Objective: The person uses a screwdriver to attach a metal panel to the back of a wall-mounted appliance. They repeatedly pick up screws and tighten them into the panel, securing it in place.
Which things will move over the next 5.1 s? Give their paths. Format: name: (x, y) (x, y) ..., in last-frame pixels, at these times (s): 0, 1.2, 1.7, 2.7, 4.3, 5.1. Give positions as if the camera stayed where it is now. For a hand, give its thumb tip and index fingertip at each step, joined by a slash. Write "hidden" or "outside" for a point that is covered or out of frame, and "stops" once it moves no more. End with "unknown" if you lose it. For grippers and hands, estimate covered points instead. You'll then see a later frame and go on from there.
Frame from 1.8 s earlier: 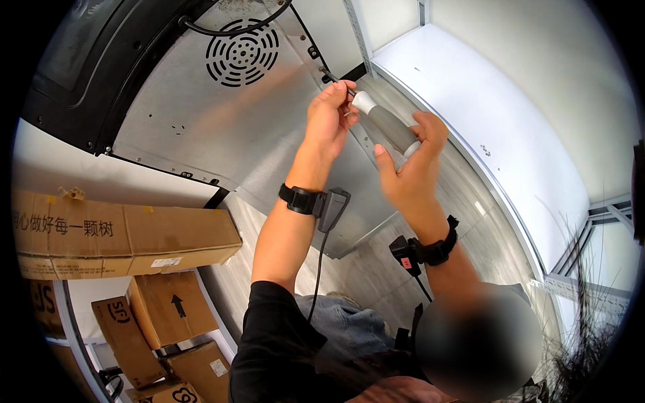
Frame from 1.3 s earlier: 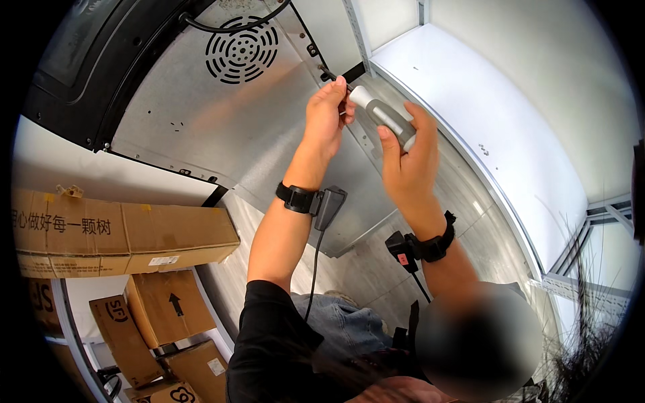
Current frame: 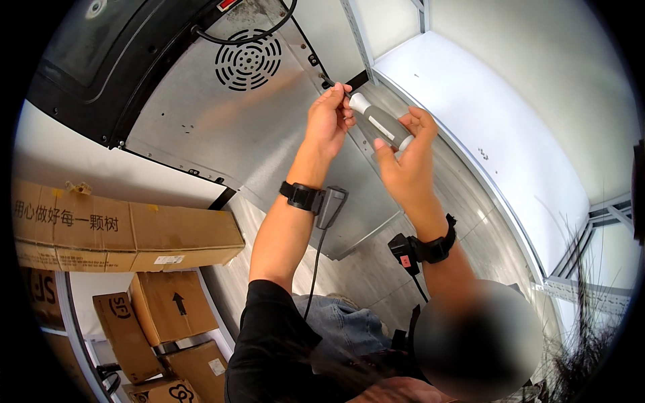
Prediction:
gray and white screwdriver: (371, 113) (505, 157) (513, 167) (441, 169) (378, 188) (390, 183)
small metal screw: hidden hidden hidden (386, 145) (325, 169) (350, 142)
left hand: (336, 84)/(348, 91) (465, 154)/(464, 151) (465, 154)/(463, 147) (378, 143)/(384, 143) (320, 170)/(326, 167) (346, 143)/(355, 142)
right hand: (384, 130)/(407, 108) (506, 171)/(508, 170) (514, 176)/(515, 177) (452, 177)/(450, 167) (392, 198)/(394, 185) (396, 198)/(400, 186)

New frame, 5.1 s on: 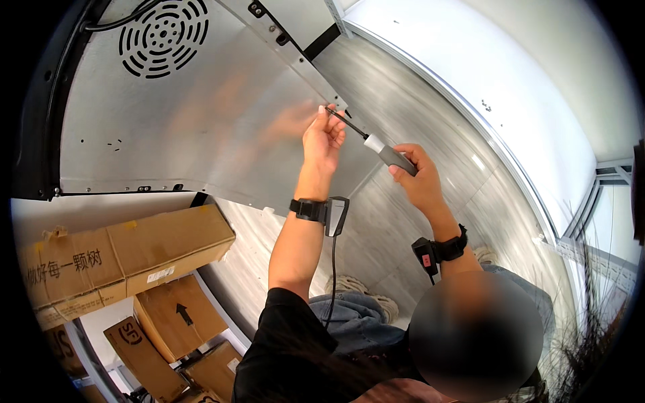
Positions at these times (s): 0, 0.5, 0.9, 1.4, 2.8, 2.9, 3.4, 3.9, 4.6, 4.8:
gray and white screwdriver: (382, 150) (372, 125) (360, 117) (358, 105) (358, 98) stops
small metal screw: (326, 107) (309, 75) (295, 63) (296, 61) stops
left hand: (321, 108)/(332, 106) (306, 76)/(320, 74) (297, 67)/(313, 68) (296, 66)/(312, 67) (296, 63)/(315, 69) (298, 63)/(315, 70) (302, 67)/(315, 71) (304, 67)/(318, 70) (304, 68)/(320, 76) (304, 68)/(321, 76)
right hand: (392, 169)/(395, 153) (382, 149)/(388, 129) (370, 143)/(378, 119) (370, 130)/(377, 104) (368, 118)/(394, 88) (365, 119)/(392, 89) (363, 123)/(396, 88) (364, 121)/(400, 83) (358, 122)/(389, 89) (362, 121)/(383, 101)

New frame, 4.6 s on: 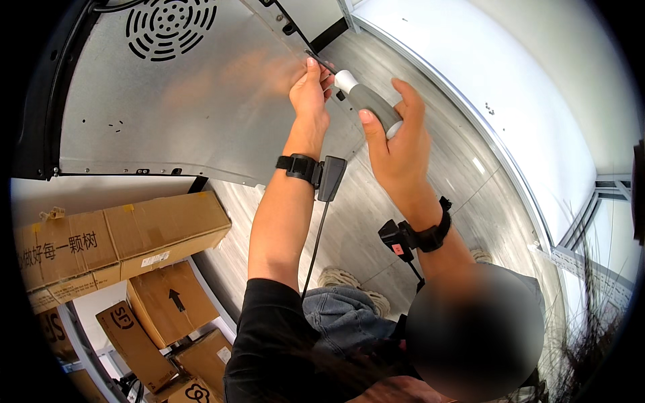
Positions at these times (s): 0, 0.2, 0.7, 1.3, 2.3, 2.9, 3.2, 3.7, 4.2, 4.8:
gray and white screwdriver: (358, 94) (358, 93) (368, 93) (388, 89) (523, 138) (521, 140) (514, 133) (403, 123) (332, 171) (297, 185)
small metal screw: hidden hidden hidden hidden hidden hidden hidden (330, 118) (260, 189) (236, 192)
left hand: (311, 59)/(326, 68) (310, 60)/(326, 68) (310, 62)/(326, 68) (319, 69)/(331, 72) (471, 111)/(468, 105) (479, 114)/(475, 110) (466, 107)/(464, 107) (331, 126)/(337, 123) (249, 189)/(258, 183) (230, 193)/(238, 187)
right hand: (361, 114)/(394, 84) (365, 114)/(387, 95) (384, 109)/(397, 99) (412, 104)/(421, 97) (538, 153)/(532, 154) (535, 155)/(530, 155) (529, 146)/(524, 147) (437, 119)/(433, 117) (363, 154)/(360, 151) (325, 174)/(327, 165)

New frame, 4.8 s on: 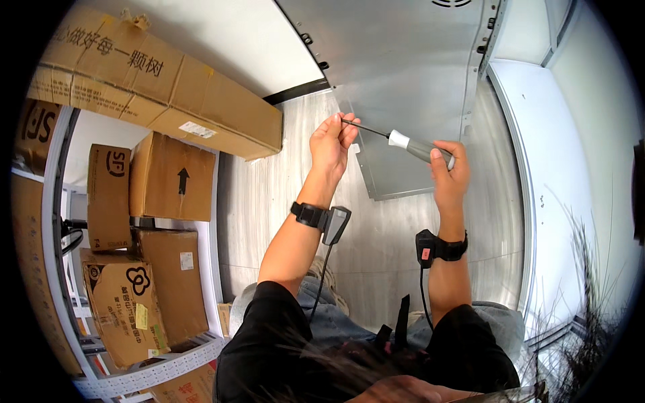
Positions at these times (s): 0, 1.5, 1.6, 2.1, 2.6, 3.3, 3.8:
gray and white screwdriver: (407, 144) (359, 139) (358, 139) (355, 133) (356, 129) stops
small metal screw: (341, 119) (351, 84) (349, 82) (349, 81) (341, 81) (335, 79) (335, 79)
left hand: (335, 116)/(344, 116) (346, 84)/(365, 85) (346, 83)/(364, 86) (346, 82)/(365, 84) (347, 84)/(367, 86) (343, 86)/(361, 86) (343, 85)/(360, 87)
right hand: (435, 150)/(437, 146) (358, 163)/(369, 149) (358, 163)/(368, 149) (355, 157)/(364, 141) (357, 157)/(367, 140) stops

